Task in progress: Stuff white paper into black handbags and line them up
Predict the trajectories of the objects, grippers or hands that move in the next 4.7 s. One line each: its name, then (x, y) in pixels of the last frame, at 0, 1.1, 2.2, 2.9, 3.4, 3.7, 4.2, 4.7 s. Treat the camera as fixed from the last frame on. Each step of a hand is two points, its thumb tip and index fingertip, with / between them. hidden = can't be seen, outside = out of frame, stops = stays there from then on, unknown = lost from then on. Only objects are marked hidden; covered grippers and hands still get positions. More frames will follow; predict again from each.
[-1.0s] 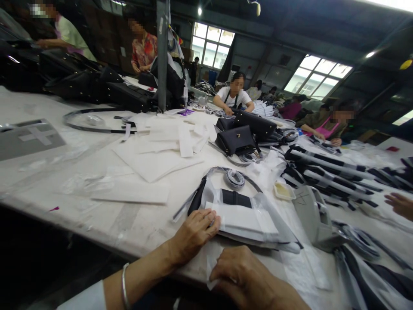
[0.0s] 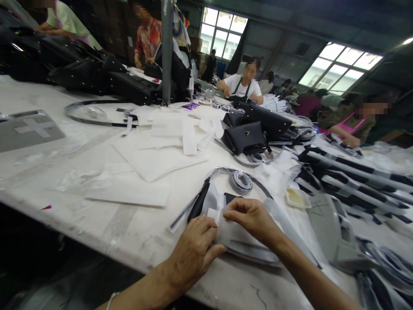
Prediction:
black handbag with taped white padding: (239, 231) (239, 229) (246, 226) (249, 226) (251, 232) (245, 229) (242, 230) (239, 226)
piece of clear tape: hidden hidden hidden hidden hidden (288, 244) (217, 215) (220, 201)
left hand: (221, 244)/(221, 240) (228, 246)/(232, 235) (229, 250)/(232, 236) (231, 253)/(233, 236) (227, 247)/(233, 238) (224, 246)/(233, 237) (225, 246)/(231, 234) (223, 245)/(230, 233)
right hand: (224, 214)/(225, 217) (217, 194)/(217, 187) (259, 193)/(257, 191) (365, 234)/(366, 243) unknown

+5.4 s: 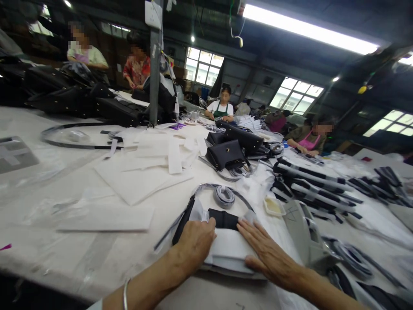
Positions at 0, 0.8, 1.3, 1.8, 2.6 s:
black handbag with taped white padding: (223, 239) (224, 242) (224, 237) (225, 240) (243, 235)
left hand: (211, 235)/(211, 232) (211, 231)/(210, 233) (212, 232)/(209, 232) (226, 194)/(223, 187) (227, 171)/(225, 170)
right hand: (242, 262)/(234, 229) (247, 278)/(233, 243) (252, 268)/(236, 240) (266, 273)/(241, 280) (279, 253)/(271, 251)

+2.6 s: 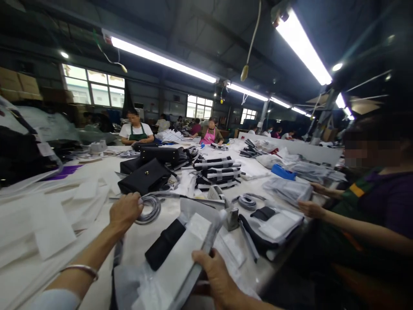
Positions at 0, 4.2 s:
black handbag with gold clasp: (145, 178) (112, 183)
left hand: (141, 202)/(141, 201) (89, 186)/(92, 194)
right hand: (195, 248)/(197, 249) (168, 213)/(164, 215)

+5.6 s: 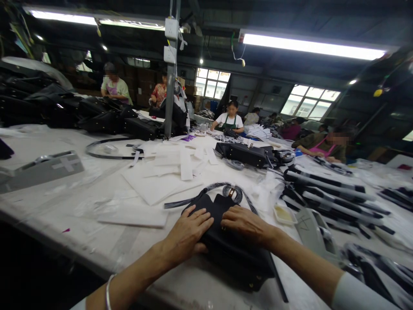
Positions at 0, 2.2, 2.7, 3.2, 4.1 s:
black handbag with gold clasp: (226, 241) hidden hidden (211, 231) (225, 246)
white paper sheet: hidden hidden hidden (158, 186) (222, 237)
left hand: (207, 249)/(215, 220) (161, 201)/(158, 191) (160, 201)/(157, 195) (160, 177)/(158, 173) (184, 216)/(193, 199)

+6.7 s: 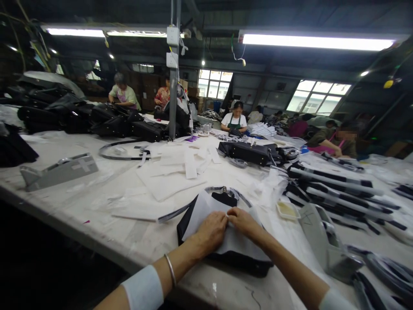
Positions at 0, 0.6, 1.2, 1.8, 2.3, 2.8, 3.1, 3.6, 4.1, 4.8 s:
white paper sheet: (224, 229) (220, 231) (223, 233) (223, 236) (224, 240) (222, 245) (221, 246) (223, 239) stops
left hand: (222, 224)/(228, 220) (216, 212)/(215, 209) (218, 211)/(215, 209) (214, 210)/(213, 195) (203, 216)/(217, 212) (208, 217)/(217, 222) (214, 223)/(222, 231) (219, 255)/(230, 242) (222, 259)/(229, 237) (225, 279)/(231, 240)
right hand: (230, 214)/(224, 215) (226, 216)/(224, 213) (227, 212)/(230, 220) (234, 212)/(231, 201) (237, 212)/(231, 209) (224, 223)/(226, 216) (221, 227)/(226, 217) (223, 225)/(226, 216) (224, 226)/(225, 214) (230, 231)/(226, 215)

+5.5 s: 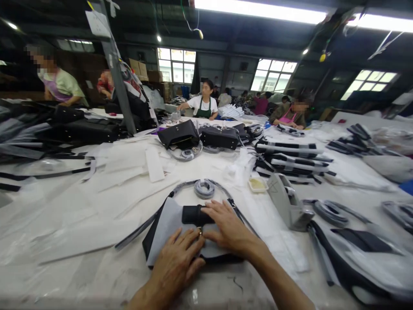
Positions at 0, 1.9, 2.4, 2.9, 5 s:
black handbag with gold clasp: (192, 231) (201, 231) (202, 232) (203, 234) (192, 225)
white paper sheet: (187, 231) (201, 231) (200, 233) (205, 228) (181, 227)
long white paper strip: hidden hidden hidden (231, 302) (160, 255)
left hand: (202, 257)/(206, 239) (198, 257)/(205, 238) (194, 252)/(206, 239) (197, 246)/(201, 243) (211, 243)/(211, 238)

